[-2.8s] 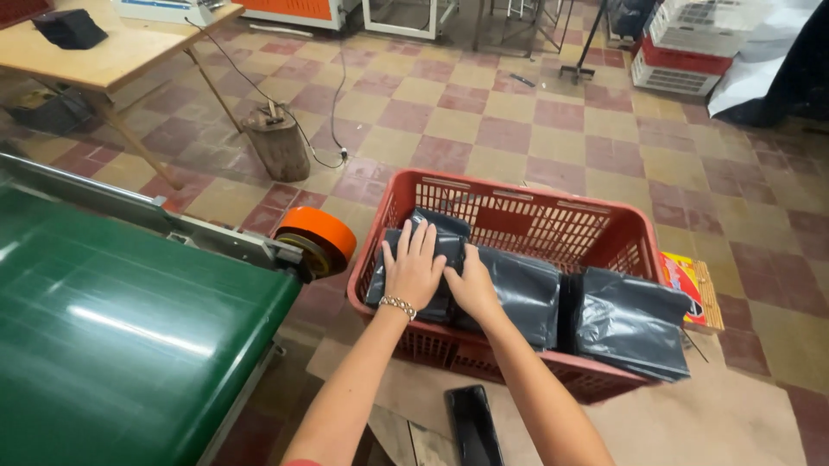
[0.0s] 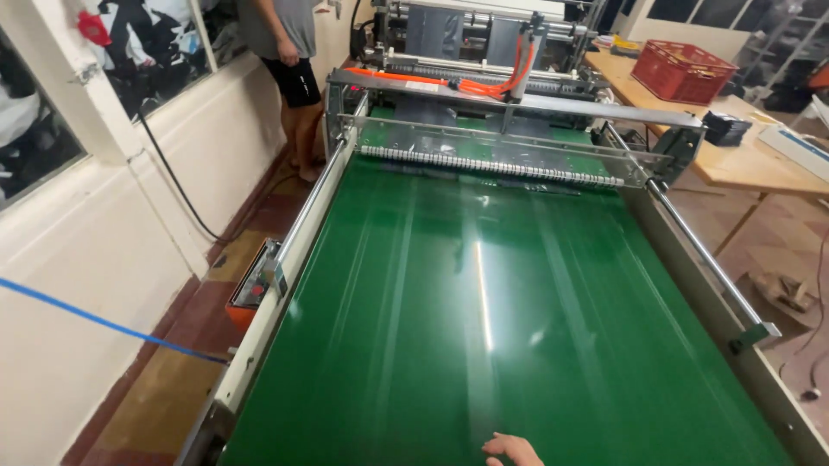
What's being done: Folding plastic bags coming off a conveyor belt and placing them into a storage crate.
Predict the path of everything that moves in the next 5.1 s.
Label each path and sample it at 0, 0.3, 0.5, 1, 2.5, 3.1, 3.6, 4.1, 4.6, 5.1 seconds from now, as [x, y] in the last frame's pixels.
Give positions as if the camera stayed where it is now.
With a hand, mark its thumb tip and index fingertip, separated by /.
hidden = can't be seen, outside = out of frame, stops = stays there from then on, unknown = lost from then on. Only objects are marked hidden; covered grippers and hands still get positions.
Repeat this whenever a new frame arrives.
black plastic bag: [417, 168] [417, 168] [417, 168] [417, 168] [411, 300] [430, 335] [427, 323] [428, 316] [418, 351] [418, 364]
right hand: [487, 458]/[485, 449] [483, 426]/[477, 418] [488, 407]/[482, 399] [481, 406]/[479, 395] [451, 419]/[440, 410] [490, 435]/[491, 424] [479, 306]/[485, 304] [464, 304]/[468, 294] [464, 394]/[458, 390] [395, 424]/[388, 395]

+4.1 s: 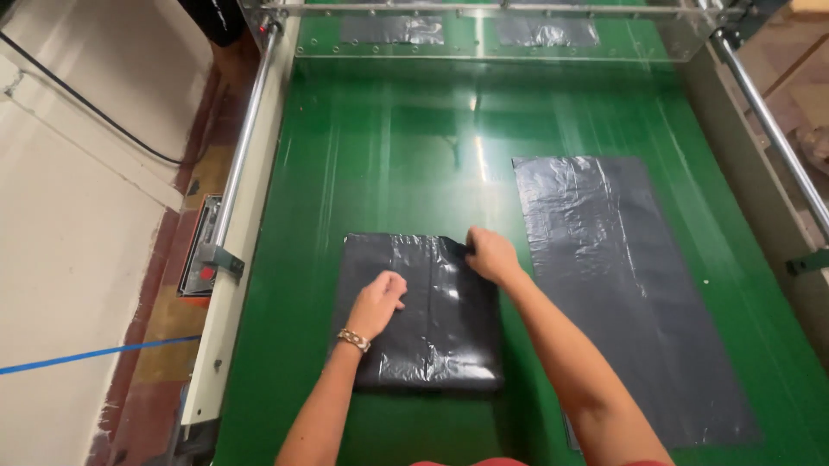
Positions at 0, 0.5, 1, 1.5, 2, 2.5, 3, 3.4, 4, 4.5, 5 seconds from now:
black plastic bag: [421, 312] [413, 354] [415, 367] [431, 370] [434, 369] stops
black plastic bag: [622, 291] [622, 291] [622, 291] [622, 291] [600, 294] [612, 284] [611, 347] [565, 319] [561, 316] [570, 343] [585, 343]
left hand: [405, 284]/[404, 289] [331, 310]/[334, 301] [372, 430]/[369, 425] [398, 359]/[379, 373] [499, 381]/[484, 375] [648, 461]/[625, 405] [572, 422]/[569, 422] [529, 249]/[516, 244] [568, 285]/[552, 281] [487, 291]/[511, 299] [552, 389]/[548, 385]
right hand: [467, 258]/[471, 245] [474, 385]/[466, 384] [397, 433]/[384, 403] [455, 386]/[450, 382] [706, 406]/[754, 415] [738, 373]/[754, 359] [760, 457]/[734, 416] [655, 272]/[648, 258] [606, 257]/[604, 242] [665, 383]/[661, 374] [647, 395]/[633, 365]

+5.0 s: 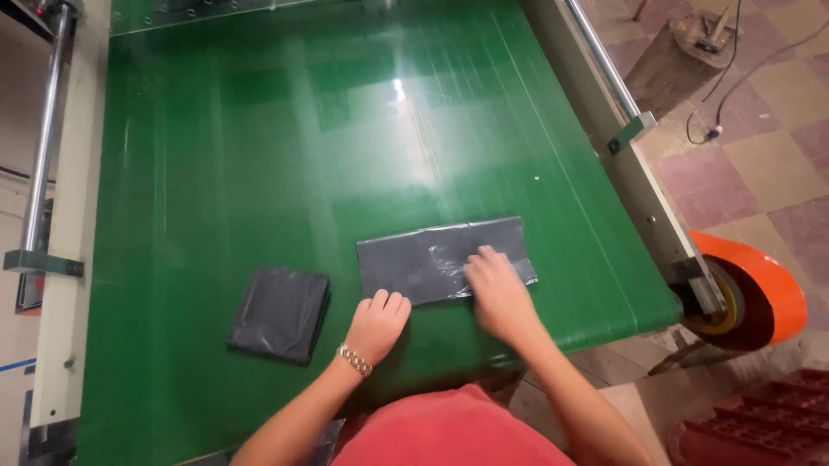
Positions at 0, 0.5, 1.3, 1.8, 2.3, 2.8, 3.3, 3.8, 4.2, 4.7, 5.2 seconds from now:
black plastic bag: [280, 313] [280, 313] [280, 313] [243, 324] [284, 314] [306, 353] outside outside outside outside outside
black plastic bag: [444, 261] [479, 268] [496, 263] [330, 292] [297, 303] [306, 347] outside outside outside outside outside
left hand: [404, 308]/[400, 306] [442, 236]/[450, 264] [474, 243]/[454, 237] [280, 294]/[268, 293] [275, 294]/[248, 292] [296, 349]/[277, 332] outside/[482, 425] outside outside outside outside
right hand: [484, 292]/[468, 268] [493, 303]/[484, 309] [508, 296]/[524, 280] [354, 306]/[362, 288] [308, 316]/[322, 301] [300, 364]/[285, 315] outside outside outside outside outside

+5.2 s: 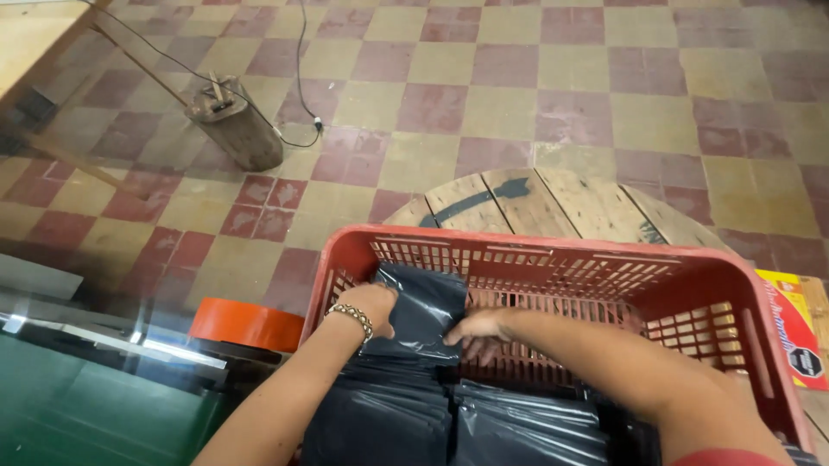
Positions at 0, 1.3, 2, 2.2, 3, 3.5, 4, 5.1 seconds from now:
left hand: [392, 335]/[390, 300] [405, 351]/[379, 360] outside outside outside outside outside outside
right hand: [441, 343]/[457, 332] [420, 320]/[381, 284] [411, 225]/[416, 203] [374, 330]/[331, 284] outside outside outside outside

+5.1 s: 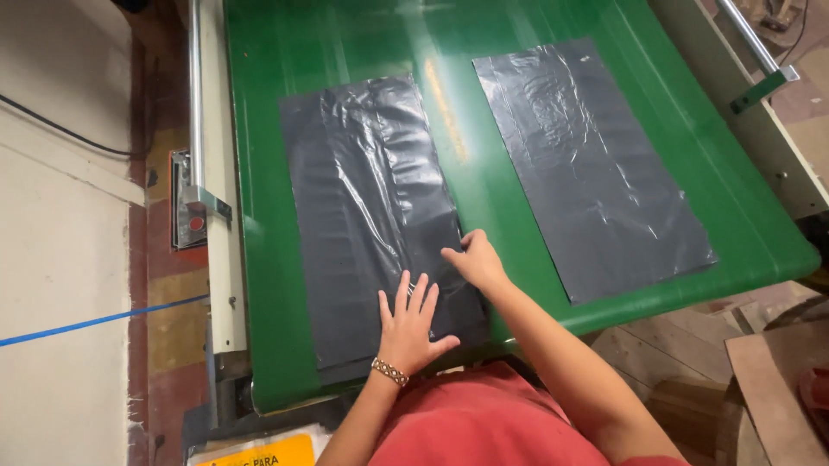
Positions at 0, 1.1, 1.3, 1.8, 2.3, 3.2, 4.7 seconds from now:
black plastic bag: [378, 220] [382, 214] [386, 199] [381, 188] [380, 187] [383, 223] [429, 244]
left hand: [462, 344]/[436, 288] [319, 250]/[317, 233] [317, 162]/[300, 157] [340, 171]/[320, 156] [412, 194]/[397, 175] [318, 257]/[310, 226] [394, 221]/[402, 245]
right hand: [441, 252]/[465, 246] [500, 241]/[489, 229] [455, 165]/[460, 165] [433, 149]/[454, 131] [428, 145]/[442, 135] [462, 254]/[446, 237] [451, 267]/[440, 272]

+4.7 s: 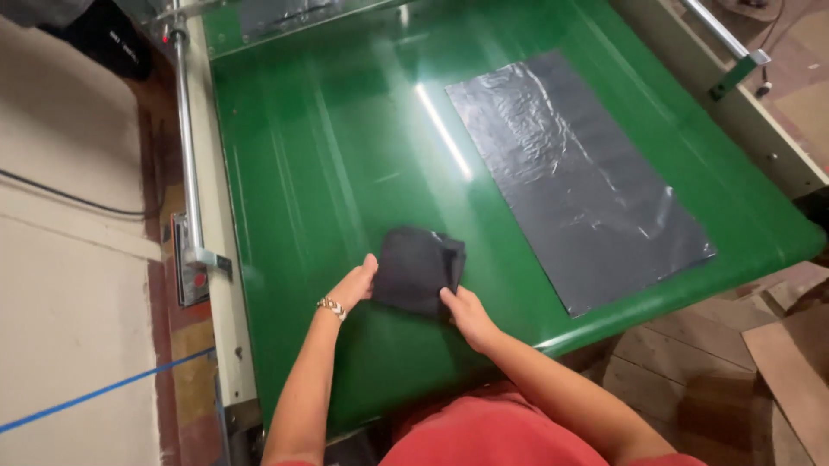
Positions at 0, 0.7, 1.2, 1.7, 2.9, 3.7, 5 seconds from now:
black plastic bag: [573, 179] [544, 182] [561, 180] [568, 175] [532, 197] [540, 214] [561, 215]
left hand: [380, 253]/[394, 273] [537, 269]/[526, 240] [630, 306]/[611, 250] [596, 296]/[595, 264] [479, 142]/[463, 136] [464, 190]/[467, 197] [554, 187]/[538, 191]
right hand: [443, 290]/[434, 296] [660, 220]/[694, 201] [648, 206]/[668, 199] [694, 197]/[696, 161] [574, 122]/[579, 90] [625, 208]/[621, 203] [595, 218]/[587, 214]

